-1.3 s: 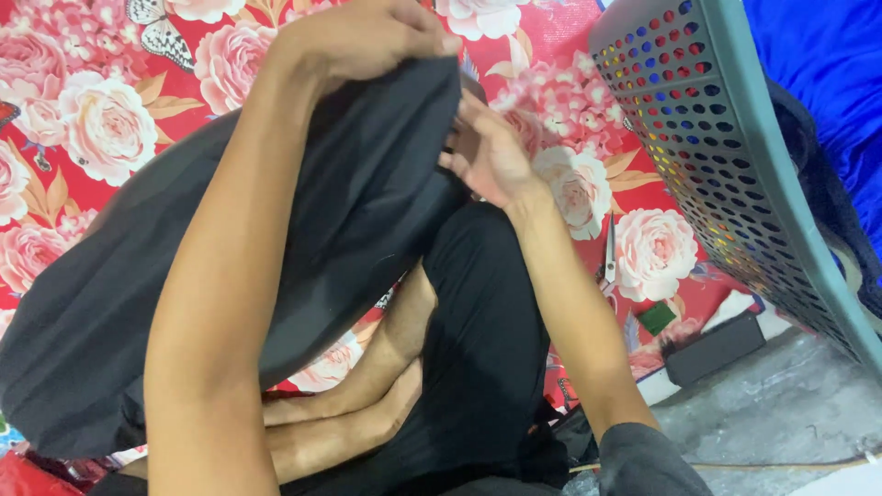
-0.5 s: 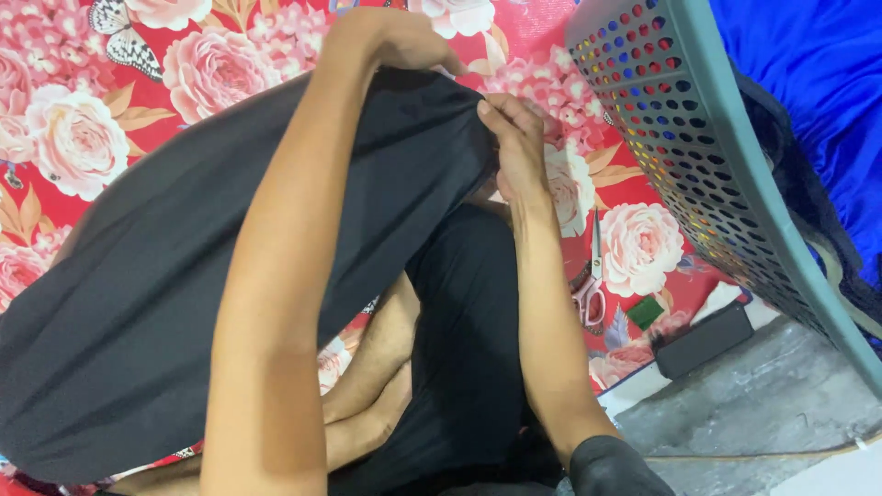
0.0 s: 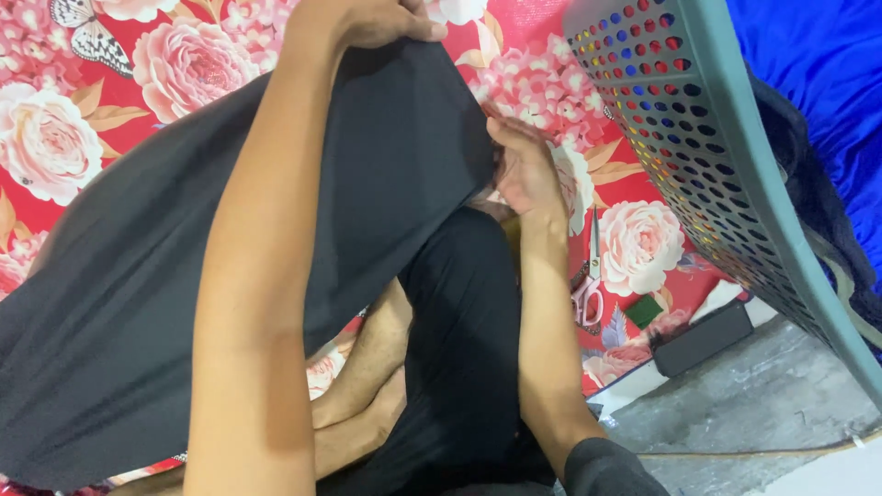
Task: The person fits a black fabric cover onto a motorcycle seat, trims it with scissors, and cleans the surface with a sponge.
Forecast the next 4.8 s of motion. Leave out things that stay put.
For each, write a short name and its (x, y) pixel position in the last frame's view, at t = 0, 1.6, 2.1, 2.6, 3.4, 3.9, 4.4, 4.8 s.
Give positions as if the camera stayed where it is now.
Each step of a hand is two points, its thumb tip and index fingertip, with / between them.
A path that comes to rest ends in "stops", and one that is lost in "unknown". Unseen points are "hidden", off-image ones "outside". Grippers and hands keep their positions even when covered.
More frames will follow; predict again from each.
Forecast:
motorcycle seat with black fabric cover: (200, 262) (275, 264) (259, 265) (268, 250) (231, 245) (187, 294) (198, 300) (215, 280)
right hand: (495, 126)/(482, 109) (498, 110)/(487, 110) (495, 103)/(465, 114) (480, 116)/(471, 121) (490, 131)/(482, 132) (514, 154)/(532, 139) (586, 260)/(601, 255) (649, 266)/(660, 262)

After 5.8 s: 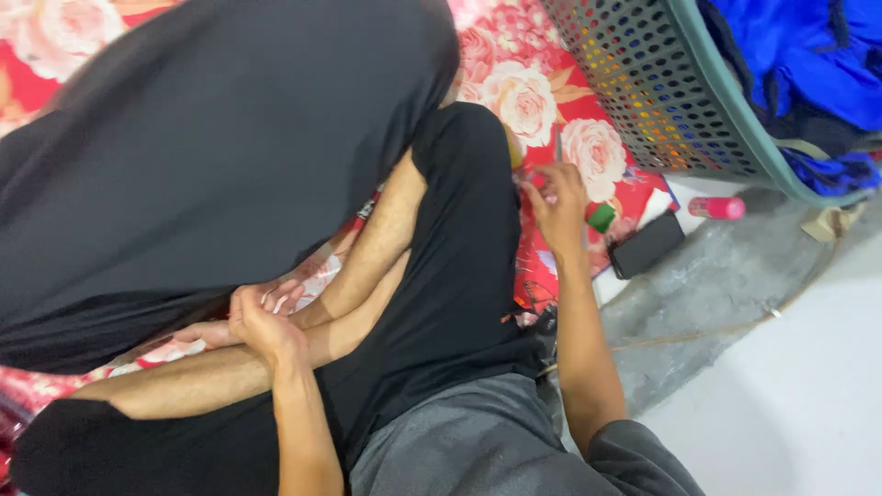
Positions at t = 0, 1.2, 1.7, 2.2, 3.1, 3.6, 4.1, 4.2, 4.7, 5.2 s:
motorcycle seat with black fabric cover: (200, 176) (189, 179) (177, 186) (180, 185) (182, 182) (185, 179) (184, 178) (188, 179) (180, 183) (176, 180)
small yellow sponge: (514, 146) (288, 128) (439, 26) (351, 27) outside outside outside outside (460, 35) (406, 79)
left hand: (256, 281)/(252, 287) (271, 279)/(279, 290) (268, 281)/(278, 291) (270, 279)/(281, 290) (272, 275)/(282, 284) (270, 273)/(279, 283) (276, 274)/(282, 283) (279, 273)/(284, 282) (272, 276)/(278, 286) (271, 276)/(278, 284)
right hand: (527, 187)/(534, 174) (307, 141)/(300, 128) (448, 36)/(449, 30) (369, 47)/(360, 39) outside outside outside outside (463, 54)/(464, 45) (418, 107)/(419, 97)

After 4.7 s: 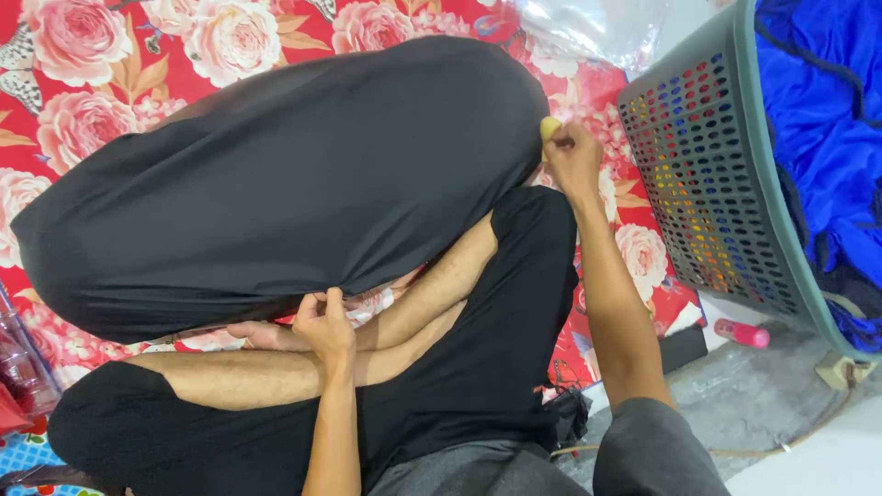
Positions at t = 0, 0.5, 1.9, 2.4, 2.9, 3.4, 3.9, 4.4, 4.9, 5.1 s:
motorcycle seat with black fabric cover: (285, 189) (285, 186) (267, 187) (252, 195) (252, 198) (218, 218) (238, 195) (249, 202) (242, 211) (262, 201)
small yellow sponge: (551, 130) (502, 155) (286, 238) (307, 186) (366, 113) (231, 147) (362, 62) (158, 123) (294, 44) (147, 126)
left hand: (334, 293)/(337, 303) (334, 293)/(339, 302) (301, 288)/(314, 300) (299, 287)/(309, 303) (300, 288)/(310, 305) (188, 218)/(188, 215) (157, 108)/(156, 110) (163, 98)/(152, 118) (149, 109)/(136, 126) (117, 163)/(104, 173)
right hand: (551, 146)/(552, 138) (507, 180)/(511, 173) (305, 252)/(297, 247) (325, 210)/(316, 204) (374, 129)/(366, 127) (260, 162)/(239, 147) (368, 80)/(367, 63) (193, 140)/(163, 121) (297, 57)/(301, 47) (182, 144)/(156, 125)

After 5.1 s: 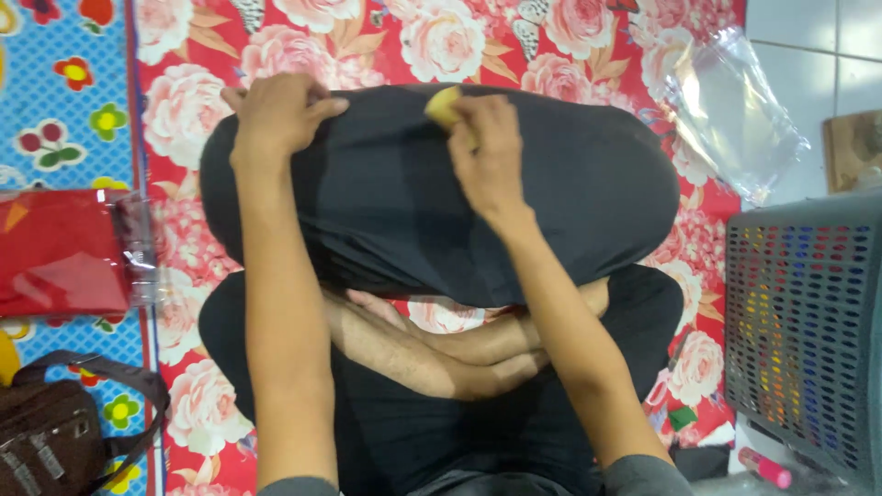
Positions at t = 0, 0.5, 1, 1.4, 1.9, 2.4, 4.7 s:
small yellow sponge: (444, 105) (378, 109) (307, 166) (405, 170) (494, 211) (298, 262) (321, 295)
left hand: (345, 110)/(324, 112) (311, 121)/(303, 122) (310, 120)/(303, 118) (308, 116)/(301, 112) (303, 112)/(295, 110) (300, 116)/(291, 112) unknown
right hand: (457, 130)/(455, 108) (390, 129)/(389, 116) (328, 192)/(317, 180) (409, 194)/(407, 187) (486, 229)/(490, 221) (320, 280)/(306, 263) (325, 292)/(331, 284)

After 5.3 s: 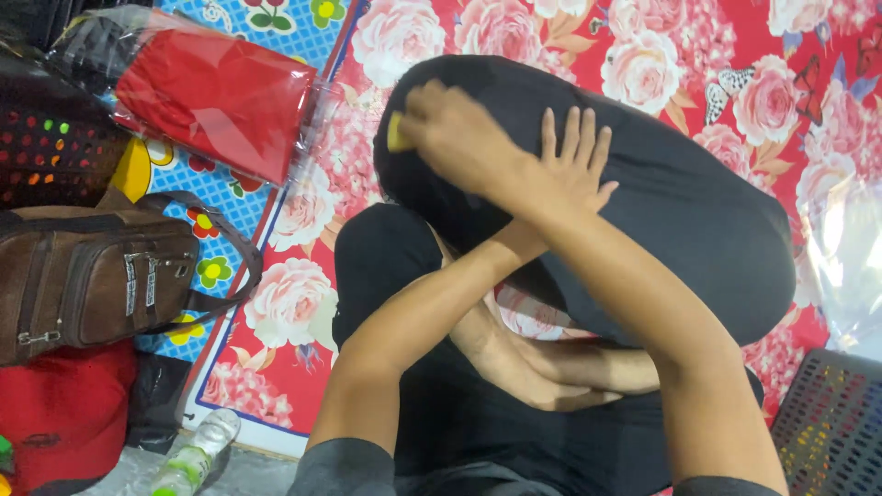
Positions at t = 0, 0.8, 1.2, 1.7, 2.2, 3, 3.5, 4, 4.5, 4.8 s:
motorcycle seat with black fabric cover: (586, 214) (581, 199) (575, 192) (582, 198) (582, 206) (579, 210) (586, 208) (589, 214) (624, 248) (624, 248)
small yellow sponge: (398, 132) (411, 44) (528, 56) (517, 57) (494, 58) (638, 82) (707, 125) (834, 260) (790, 467) (758, 475)
left hand: (613, 187)/(604, 129) (609, 189)/(607, 129) (593, 187)/(604, 151) (605, 188)/(612, 143) (604, 192)/(606, 152) (613, 184)/(614, 168) (610, 185)/(608, 176) (613, 189)/(608, 192) (631, 252)/(622, 241) (586, 385)/(623, 355)
right hand: (422, 130)/(414, 124) (427, 41)/(426, 30) (528, 62)/(548, 53) (534, 61)/(544, 51) (506, 65)/(522, 55) (639, 93)/(649, 92) (701, 160)/(706, 147) (823, 276)/(830, 278) (772, 463)/(805, 480) (744, 477)/(770, 493)

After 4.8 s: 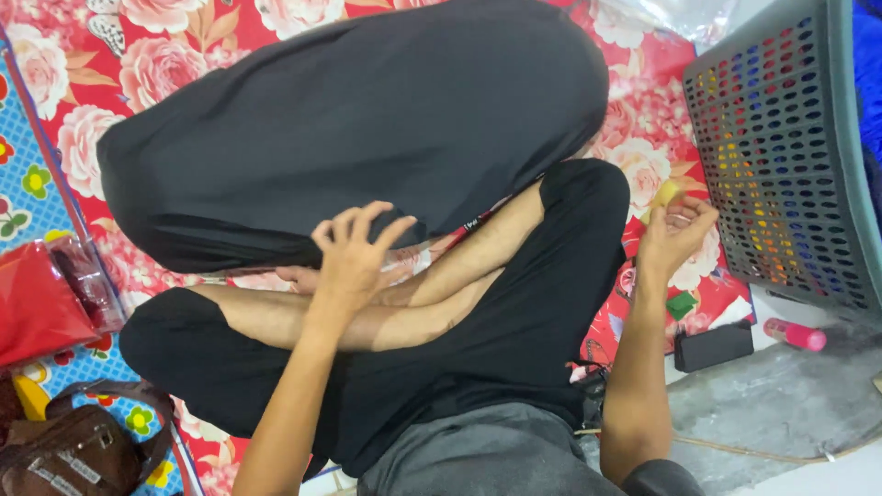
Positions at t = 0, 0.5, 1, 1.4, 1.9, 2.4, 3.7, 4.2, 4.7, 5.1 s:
motorcycle seat with black fabric cover: (358, 138) (359, 144) (358, 143) (355, 144) (355, 138) (335, 138) (292, 120) (318, 118) (330, 113) (357, 125)
small yellow sponge: (667, 194) (541, 178) (390, 216) (536, 159) (570, 97) (324, 46) (414, 32) (552, 4) (588, 90) (604, 143)
left hand: (411, 263)/(406, 218) (392, 194)/(386, 196) (386, 203)/(386, 198) (386, 211)/(386, 200) (397, 215)/(396, 202) (296, 102)/(268, 61) (292, 92)/(284, 88) (284, 86)/(275, 71) (278, 71)/(273, 77) (240, 73)/(259, 94)
right hand: (660, 206)/(686, 199) (545, 200)/(561, 170) (404, 220)/(394, 217) (534, 183)/(531, 177) (573, 123)/(575, 104) (341, 58)/(321, 29) (451, 38)/(435, 16) (568, 19)/(555, 7) (584, 114)/(586, 107) (602, 158)/(609, 144)

